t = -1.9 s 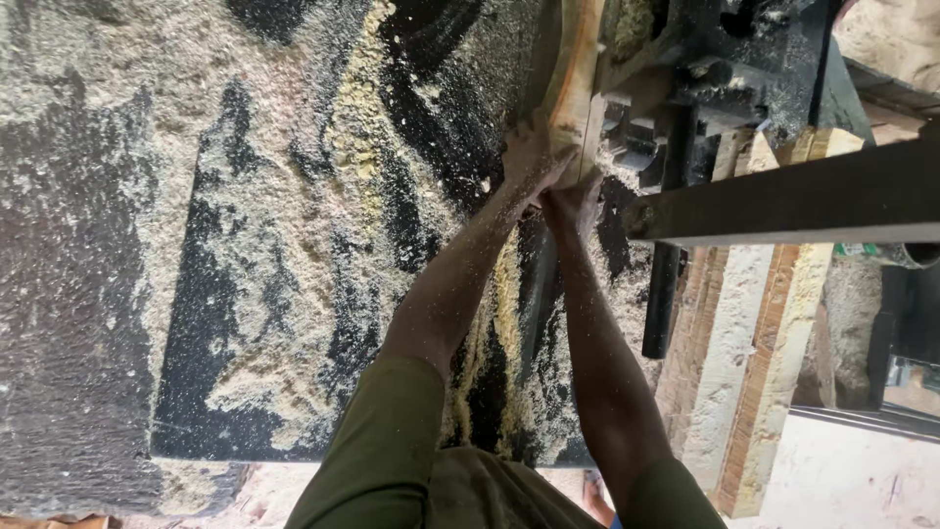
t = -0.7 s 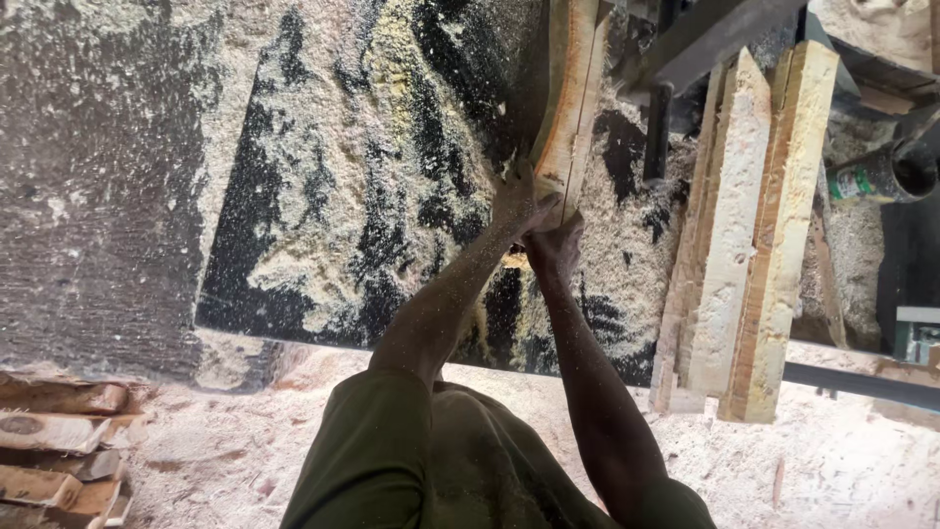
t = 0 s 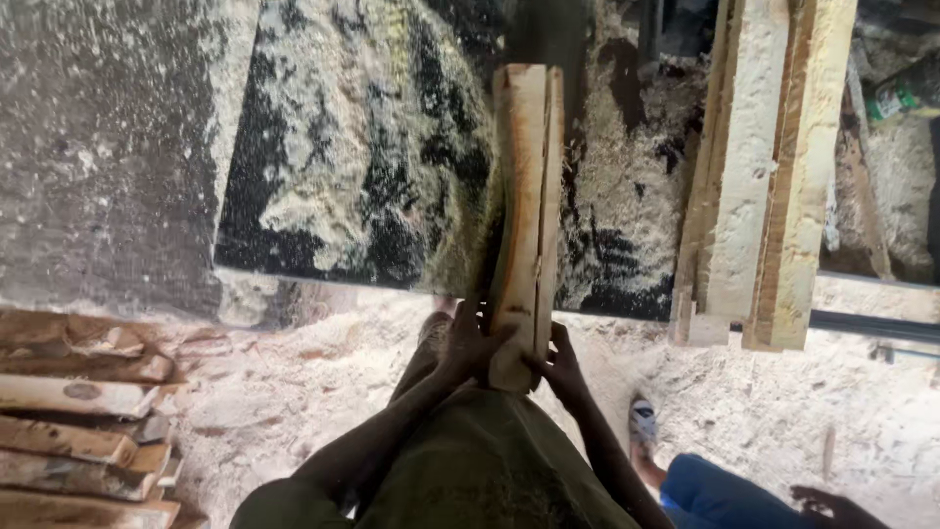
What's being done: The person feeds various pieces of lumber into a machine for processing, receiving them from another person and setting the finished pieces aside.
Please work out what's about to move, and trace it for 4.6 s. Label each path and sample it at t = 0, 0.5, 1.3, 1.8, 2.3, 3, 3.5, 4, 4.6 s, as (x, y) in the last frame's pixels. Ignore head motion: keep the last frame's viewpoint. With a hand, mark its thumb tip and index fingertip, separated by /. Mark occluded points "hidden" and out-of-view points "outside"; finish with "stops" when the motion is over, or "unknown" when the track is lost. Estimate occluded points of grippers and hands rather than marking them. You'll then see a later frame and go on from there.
curved bark-edged wood piece: (521, 228) (493, 160) (438, 28) stops
straight pinkish plank: (549, 220) (558, 257) (757, 164) (755, 173) stops
rough bark slab: hidden hidden (577, 40) (577, 40) (575, 41) (572, 74) (561, 113) (561, 215) (593, 367)
left hand: (515, 321)/(486, 286) (482, 246)/(478, 261) (455, 236)/(425, 201) (451, 231)/(421, 196) (459, 241)/(428, 208) (458, 236)/(426, 205) (454, 227)/(420, 195) (460, 219)/(428, 181) (592, 345)/(587, 344)
right hand: (529, 351)/(548, 320) (550, 350)/(595, 319) (719, 246)/(771, 213) (561, 148)/(596, 120) (562, 72)/(594, 59) (554, 139)/(582, 121) (535, 196)/(568, 182) (561, 344)/(577, 322) (571, 486)/(612, 447)

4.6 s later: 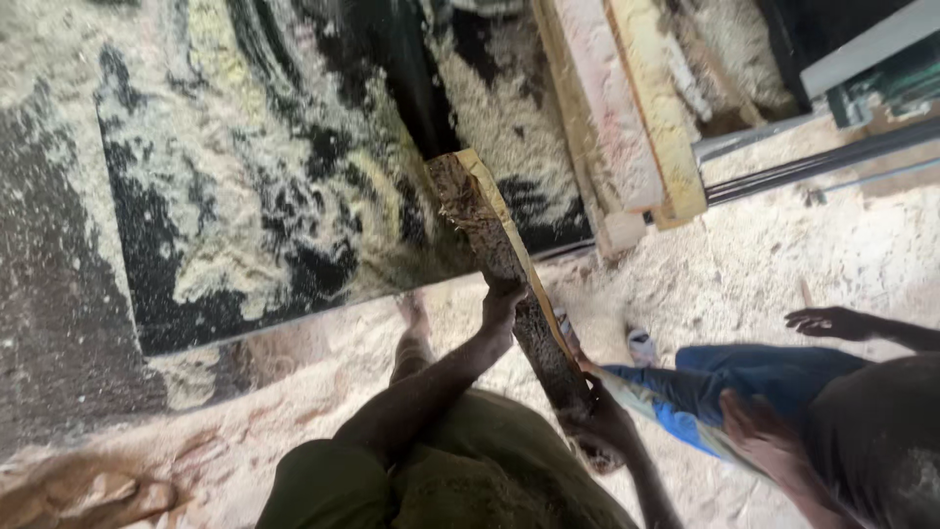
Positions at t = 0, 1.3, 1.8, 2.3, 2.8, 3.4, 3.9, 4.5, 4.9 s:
curved bark-edged wood piece: (266, 60) (266, 60) (266, 60) (266, 60) (266, 60) outside outside outside outside
rough bark slab: (521, 301) (591, 70) (591, 70) (591, 70) hidden hidden hidden hidden hidden
straight pale plank: hidden hidden hidden hidden outside (407, 5) (408, 14) stops
left hand: (530, 286)/(529, 288) (294, 258)/(256, 250) (292, 262)/(255, 256) (294, 264)/(257, 257) (304, 276)/(267, 267) (321, 287)/(279, 276) (345, 207)/(316, 195) (448, 52)/(392, 27) (435, 52)/(386, 36)
right hand: (559, 420)/(588, 371) (481, 261)/(488, 219) (447, 234)/(464, 194) (448, 231)/(465, 192) (435, 151)/(465, 101) (382, 50)/(426, 31) (397, 83)/(441, 40) (440, 121)/(468, 102) (433, 109)/(458, 83)

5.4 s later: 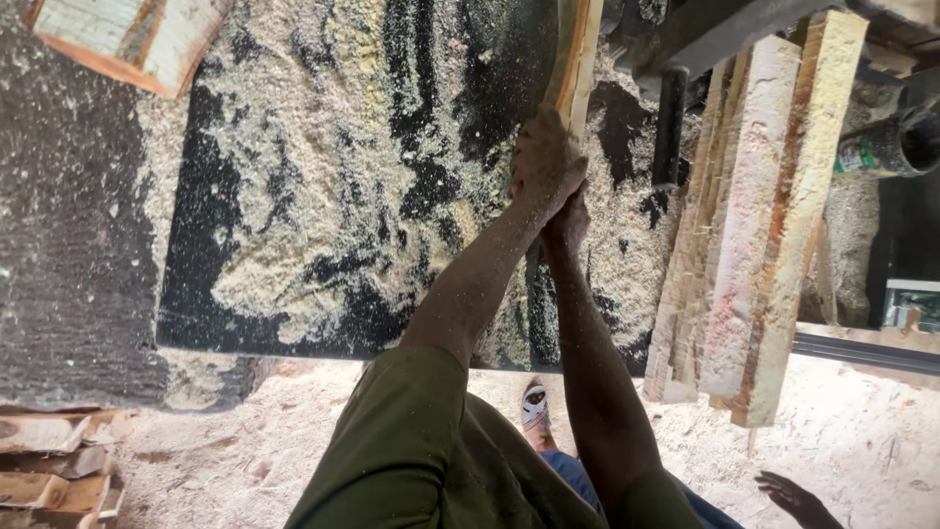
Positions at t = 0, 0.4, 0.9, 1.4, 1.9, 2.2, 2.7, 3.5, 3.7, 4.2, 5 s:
curved bark-edged wood piece: (570, 73) (563, 151) (514, 356) (486, 474) (373, 148) (496, 216) (496, 216) (496, 216) hidden hidden hidden
straight pale plank: (587, 81) (583, 124) (548, 261) (572, 283) (565, 283) (590, 311) (799, 232) (811, 263) hidden hidden hidden
left hand: (581, 158)/(543, 117) (570, 218)/(534, 170) (511, 397)/(475, 365) (462, 409)/(458, 388) (359, 96)/(296, 89) (393, 217)/(349, 173) (422, 282)/(388, 240) (441, 283)/(419, 242) (426, 369)/(418, 330) (483, 383)/(489, 337) outside/(524, 510)
right hand: (540, 189)/(581, 179) (523, 242)/(564, 229) (525, 402)/(536, 372) (529, 386)/(587, 357) (531, 395)/(591, 360) (560, 424)/(608, 386) (744, 299)/(802, 289) (517, 471)/(530, 455) (517, 477)/(528, 466) (478, 426)/(493, 415) (494, 472)/(504, 453)

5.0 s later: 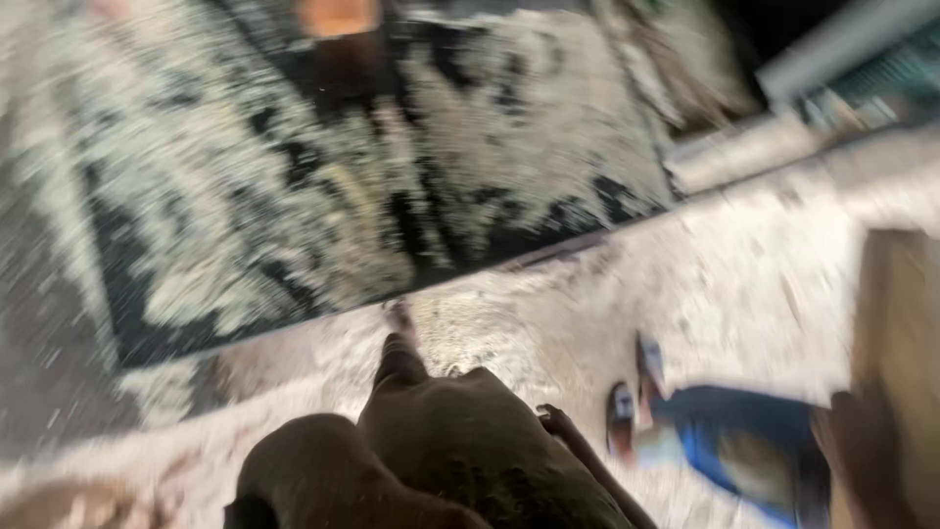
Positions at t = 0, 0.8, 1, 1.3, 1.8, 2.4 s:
wide thick wood block: (338, 15) (338, 15) (344, 16) (360, 30) (365, 42) (365, 70)
left hand: (450, 387)/(456, 329) (380, 162)/(353, 149) (387, 93)/(347, 79) (411, 71)/(367, 69) (412, 95)/(364, 94) (415, 130)/(365, 127)
right hand: (520, 414)/(526, 398) (466, 142)/(466, 133) (440, 94)/(452, 80) (412, 90)/(427, 103) (416, 113)/(434, 124) (418, 148)/(434, 155)

